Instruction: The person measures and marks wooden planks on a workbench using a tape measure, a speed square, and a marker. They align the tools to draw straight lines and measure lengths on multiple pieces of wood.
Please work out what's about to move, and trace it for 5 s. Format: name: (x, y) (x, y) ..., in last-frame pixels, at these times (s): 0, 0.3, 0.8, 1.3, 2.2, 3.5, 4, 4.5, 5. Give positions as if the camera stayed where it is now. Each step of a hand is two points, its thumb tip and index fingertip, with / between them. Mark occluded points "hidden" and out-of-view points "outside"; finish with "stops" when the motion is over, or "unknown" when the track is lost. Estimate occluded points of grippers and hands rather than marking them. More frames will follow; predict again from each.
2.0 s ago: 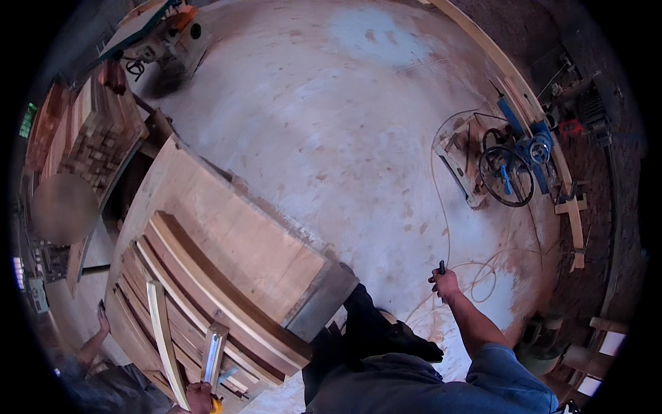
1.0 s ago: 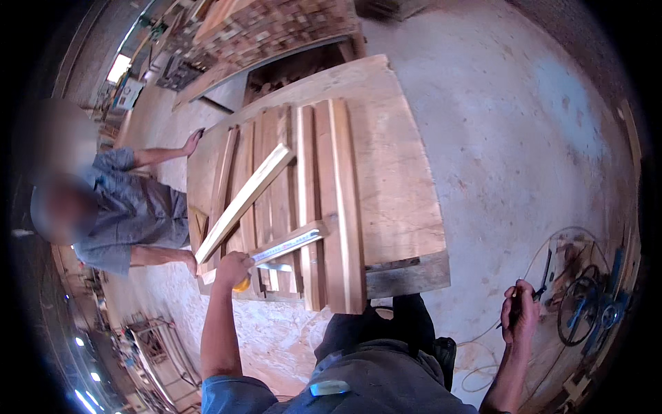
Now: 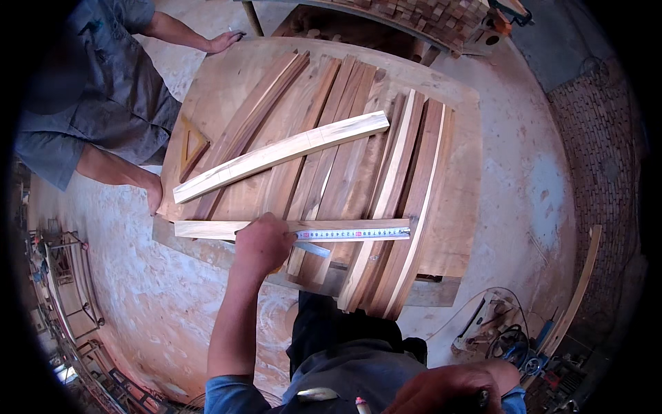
black marker pen: (486, 377) (464, 374) (393, 228) (384, 220) (380, 220) (378, 219) (392, 216) stops
right hand: outside (487, 364)/(414, 391) (374, 220)/(372, 224) (349, 219)/(351, 226) (343, 224)/(349, 229) (342, 224)/(348, 229) (357, 217)/(360, 223) stops

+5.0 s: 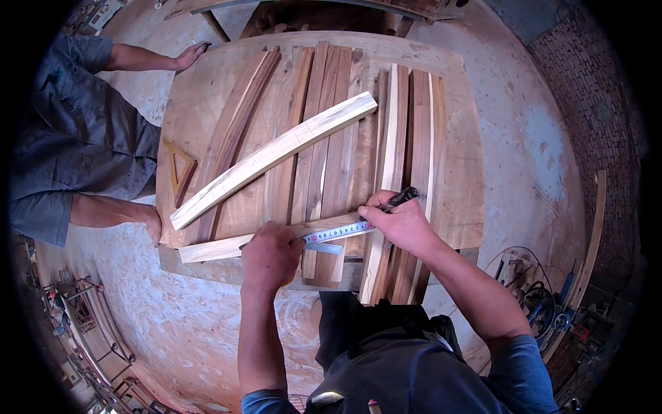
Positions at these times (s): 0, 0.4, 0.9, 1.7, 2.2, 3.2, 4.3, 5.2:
yellow tape measure: (312, 238) (312, 238) (312, 238) (312, 239) (312, 238) (312, 238) (327, 234) (326, 235)
black marker pen: (399, 199) (399, 199) (399, 199) (400, 197) (399, 198) (404, 201) (429, 212) (430, 213)
left hand: (299, 243)/(292, 244) (299, 243)/(292, 244) (299, 243)/(292, 245) (299, 243)/(292, 244) (299, 243)/(291, 244) (299, 243)/(291, 245) (314, 240)/(302, 245) (313, 239)/(300, 245)
right hand: (362, 211)/(368, 217) (362, 211)/(368, 218) (362, 211)/(368, 218) (363, 209)/(370, 217) (362, 208)/(369, 217) (368, 205)/(372, 209) (415, 211)/(419, 197) (415, 211)/(418, 198)

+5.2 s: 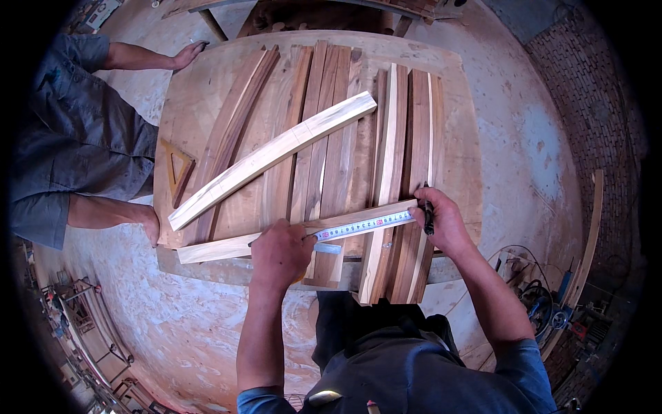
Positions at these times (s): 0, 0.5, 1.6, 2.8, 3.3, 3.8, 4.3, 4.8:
yellow tape measure: (325, 235) (325, 234) (325, 234) (299, 291) (273, 317) (294, 278) (297, 264) (226, 255)
black marker pen: (428, 212) (428, 212) (428, 213) (426, 262) (462, 240) (390, 222) (271, 213) (242, 227)
pale wooden plank: (308, 229) (308, 227) (309, 228) (290, 236) (290, 236) (268, 241) (288, 237) (324, 232)
left hand: (312, 239)/(299, 245) (312, 238)/(299, 244) (312, 239)/(300, 243) (287, 296)/(283, 293) (252, 296)/(256, 295) (270, 268)/(272, 264) (273, 254)/(276, 249) (273, 254)/(281, 242)
right hand: (414, 211)/(416, 197) (414, 210)/(417, 197) (414, 210)/(417, 197) (409, 258)/(407, 248) (441, 231)/(441, 217) (363, 209)/(358, 198) (249, 215)/(245, 201) (217, 229)/(224, 236)

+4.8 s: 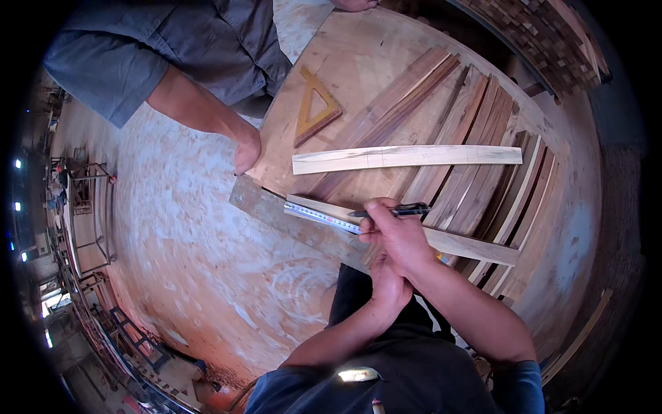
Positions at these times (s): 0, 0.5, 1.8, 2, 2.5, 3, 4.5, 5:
yellow tape measure: (336, 221) (430, 245) (432, 239) stops
black marker pen: (398, 211) (385, 202) (381, 204) (381, 204) (381, 205) (383, 203) (392, 202) (391, 202)
pale wooden plank: (430, 239) (418, 234) (414, 232) (414, 232) (415, 232) (415, 232) (456, 245) (456, 246)
right hand: (371, 200)/(367, 209) (350, 204)/(354, 209) (348, 207)/(354, 211) (348, 208)/(354, 211) (346, 209)/(354, 211) (349, 208)/(355, 210) (362, 208)/(369, 210) (361, 209)/(369, 211)

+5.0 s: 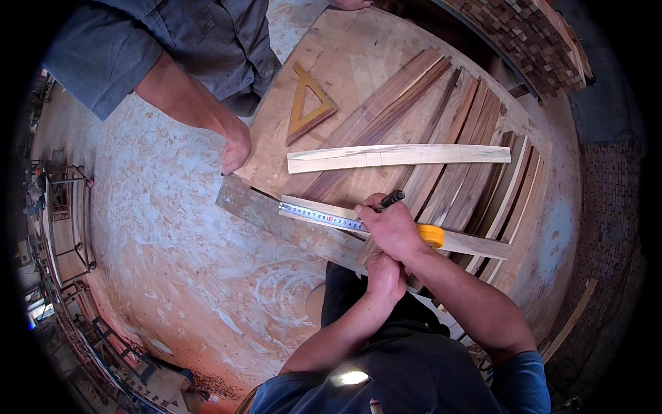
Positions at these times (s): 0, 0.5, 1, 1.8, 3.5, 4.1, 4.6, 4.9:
yellow tape measure: (430, 236) (431, 236) (432, 236) (325, 284) (341, 245) stops
black marker pen: (388, 201) (387, 201) (397, 201) (492, 274) (467, 275) (415, 272) (377, 255) (366, 250)
yellow triangular speed square: (309, 105) (309, 105) (309, 105) (309, 105) (317, 193) (325, 190) stops
pale wooden plank: (451, 242) (452, 242) (452, 243) (407, 231) stops
left hand: (394, 237)/(395, 229) (394, 237)/(395, 230) (393, 236)/(397, 230) (313, 256)/(322, 260) (307, 238)/(313, 232) (316, 230)/(314, 226) stops
right hand: (358, 208)/(365, 210) (358, 209)/(365, 211) (363, 205)/(365, 210) (480, 260)/(473, 265) (449, 268)/(448, 263) (398, 271)/(401, 255) (361, 257)/(366, 236) (350, 252)/(355, 232)

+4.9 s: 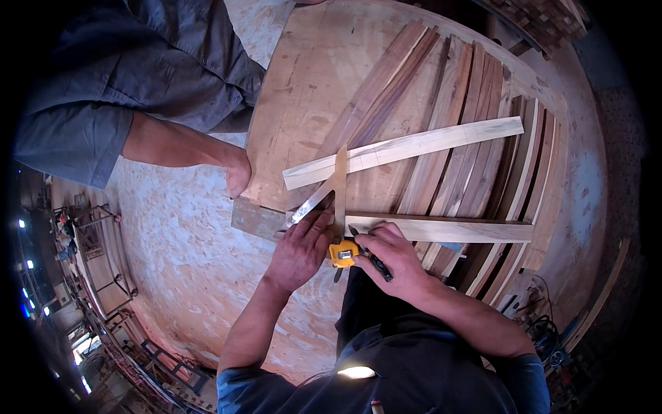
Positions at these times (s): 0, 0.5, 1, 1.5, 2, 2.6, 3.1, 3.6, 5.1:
black marker pen: (373, 257) (368, 260) (366, 250) (393, 258) (391, 259) (386, 261) (382, 267) (379, 257) (504, 282)
yellow triangular speed square: (329, 197) (329, 196) (330, 197) (329, 197) (344, 199) (344, 199) (344, 198) (345, 198) (465, 204)
left hand: (325, 242)/(325, 236) (329, 246)/(339, 229) (328, 245)/(340, 229) (327, 244)/(325, 238) (341, 244)/(338, 239) (342, 247)/(343, 237) (344, 247)/(348, 234) (345, 248)/(347, 232) (455, 249)/(457, 239)
right hand: (358, 261)/(360, 241) (355, 261)/(356, 241) (352, 254)/(356, 234) (376, 262)/(381, 243) (374, 262)/(380, 241) (370, 263)/(375, 242) (365, 268)/(370, 248) (366, 259)/(371, 236) (491, 270)/(498, 261)

